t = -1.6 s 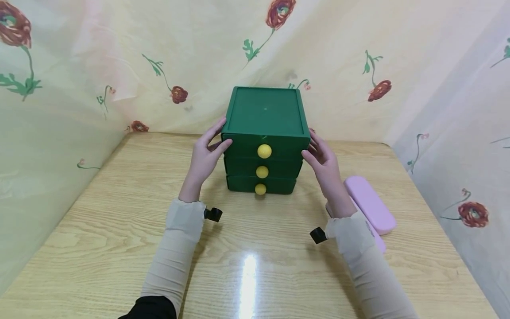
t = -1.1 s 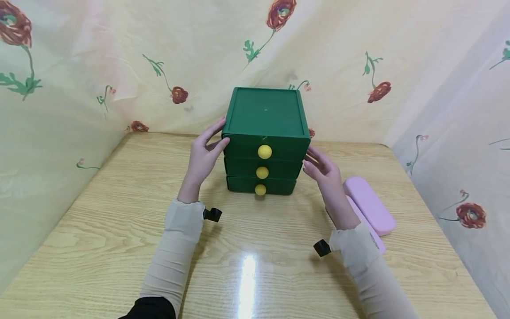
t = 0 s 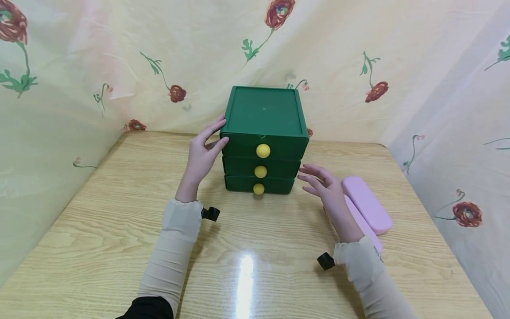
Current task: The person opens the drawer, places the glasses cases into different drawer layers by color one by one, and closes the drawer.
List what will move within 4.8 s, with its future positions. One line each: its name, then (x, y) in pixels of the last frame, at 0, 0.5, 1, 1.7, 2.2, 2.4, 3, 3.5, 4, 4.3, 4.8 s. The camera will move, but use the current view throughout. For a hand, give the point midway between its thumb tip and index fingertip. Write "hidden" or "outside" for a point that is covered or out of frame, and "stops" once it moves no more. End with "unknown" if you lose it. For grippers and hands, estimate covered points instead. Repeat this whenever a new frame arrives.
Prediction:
right hand: (313, 169) (308, 175) (298, 179) (287, 184) (276, 189) (273, 189) (268, 190) (267, 188) (266, 189) (266, 190) (266, 193)

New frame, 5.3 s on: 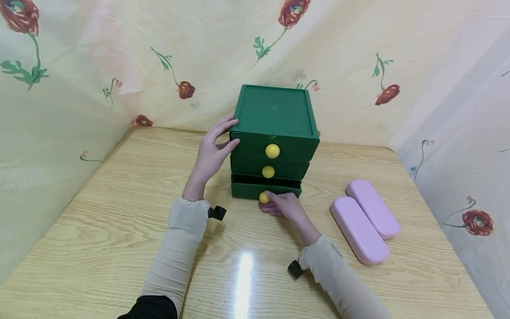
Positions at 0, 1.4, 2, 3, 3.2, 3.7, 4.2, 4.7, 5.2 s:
green drawer with yellow knob: (265, 192) (265, 202) (266, 205) (266, 212) (266, 213) (266, 216) (266, 218) (265, 226) (265, 231)
right hand: (273, 197) (273, 207) (273, 209) (273, 216) (274, 217) (274, 221) (273, 223) (272, 230) (271, 235)

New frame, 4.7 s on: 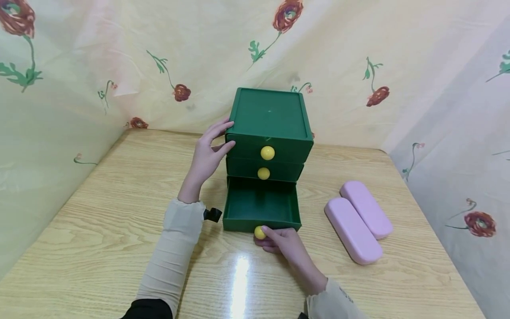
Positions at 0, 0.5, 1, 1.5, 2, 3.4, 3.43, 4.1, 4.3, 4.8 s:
green drawer with yellow knob: (261, 226) (261, 231) (262, 232) (262, 234) (262, 237) stops
right hand: (268, 230) (268, 235) (269, 237) (269, 239) (269, 242) (285, 246) (286, 246) (306, 248) (311, 247) (320, 231)

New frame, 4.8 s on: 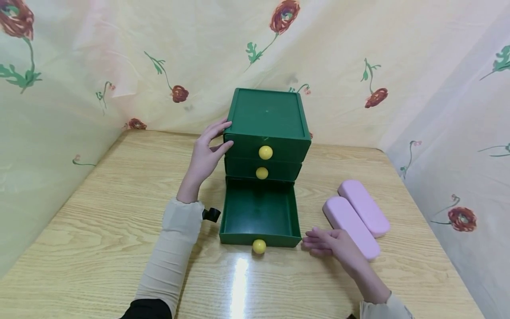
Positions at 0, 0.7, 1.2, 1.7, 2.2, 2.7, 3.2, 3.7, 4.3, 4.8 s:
pink glasses case: (351, 228) (351, 228) (351, 228) (351, 227) (348, 227) (340, 224) (339, 223) (338, 221) (336, 211) (320, 203)
right hand: (317, 232) (333, 207) (346, 213) (350, 219) (347, 219) (339, 220) (339, 222) (339, 221) (340, 214) (326, 207)

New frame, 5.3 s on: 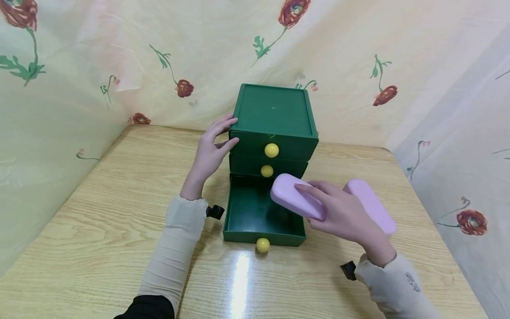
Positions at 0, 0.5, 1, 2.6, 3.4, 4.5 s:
pink glasses case: (305, 198) (286, 198) (270, 198) (266, 195) stops
right hand: (311, 203) (291, 202) (276, 202) (270, 199) (272, 196) (281, 196)

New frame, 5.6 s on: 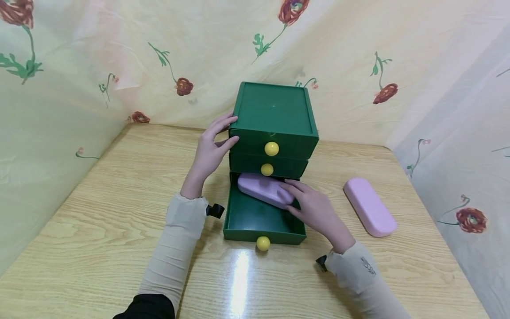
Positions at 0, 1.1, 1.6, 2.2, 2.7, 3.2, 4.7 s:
right hand: (290, 197) (308, 194) (320, 193) (341, 198) (359, 201) (370, 202) (371, 203)

